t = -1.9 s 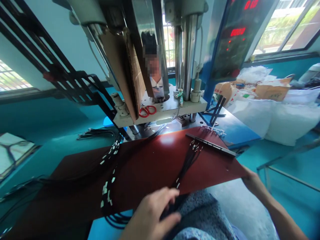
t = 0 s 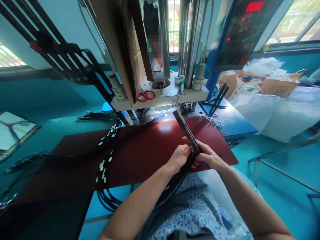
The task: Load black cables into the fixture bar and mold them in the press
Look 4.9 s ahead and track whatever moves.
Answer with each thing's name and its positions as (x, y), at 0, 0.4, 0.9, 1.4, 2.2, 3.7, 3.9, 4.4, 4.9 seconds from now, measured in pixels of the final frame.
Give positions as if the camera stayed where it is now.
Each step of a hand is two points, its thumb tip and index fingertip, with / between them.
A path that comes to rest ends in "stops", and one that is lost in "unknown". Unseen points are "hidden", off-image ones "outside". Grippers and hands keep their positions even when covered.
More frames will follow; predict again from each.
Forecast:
dark metal fixture bar: (187, 133) (195, 133) (195, 134) (192, 134) (190, 136) (189, 138) (187, 139) stops
bundle of black cables: (173, 183) (167, 187) (166, 188) (165, 191) (165, 185) (164, 184) (162, 185) (160, 184) (162, 187)
left hand: (197, 145)/(196, 152) (195, 152)/(193, 153) (197, 155)/(192, 157) (195, 155)/(191, 157) (194, 151)/(189, 151) (190, 147)/(186, 150) (190, 147)/(186, 150) (174, 136)/(171, 139) (186, 144)/(186, 148)
right hand: (197, 159)/(185, 139) (195, 151)/(189, 137) (198, 140)/(193, 146) (196, 142)/(191, 147) (195, 142)/(190, 136) (194, 142)/(190, 136) (192, 143)/(188, 137) stops

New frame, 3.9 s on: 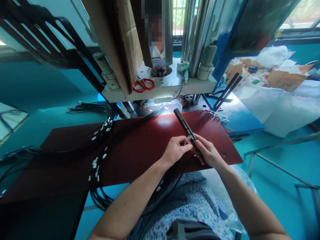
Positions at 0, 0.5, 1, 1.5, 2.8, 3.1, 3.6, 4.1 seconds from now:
left hand: (193, 145)/(189, 149) (176, 133)/(173, 136) (189, 142)/(188, 146) (190, 140)/(187, 146) (173, 128)/(172, 132) (181, 133)/(178, 138) (175, 132)/(174, 134) (172, 131)/(171, 135)

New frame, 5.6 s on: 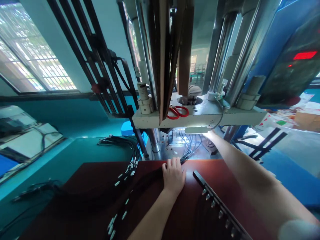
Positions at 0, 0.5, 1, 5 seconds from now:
bundle of black cables: (202, 223) (202, 223) (202, 223) (186, 185)
bundle of black cables: (128, 199) (129, 194) (126, 205) hidden
left hand: (184, 168)/(180, 159) (181, 167)/(181, 157) (190, 181)/(193, 166) (189, 157)/(188, 157)

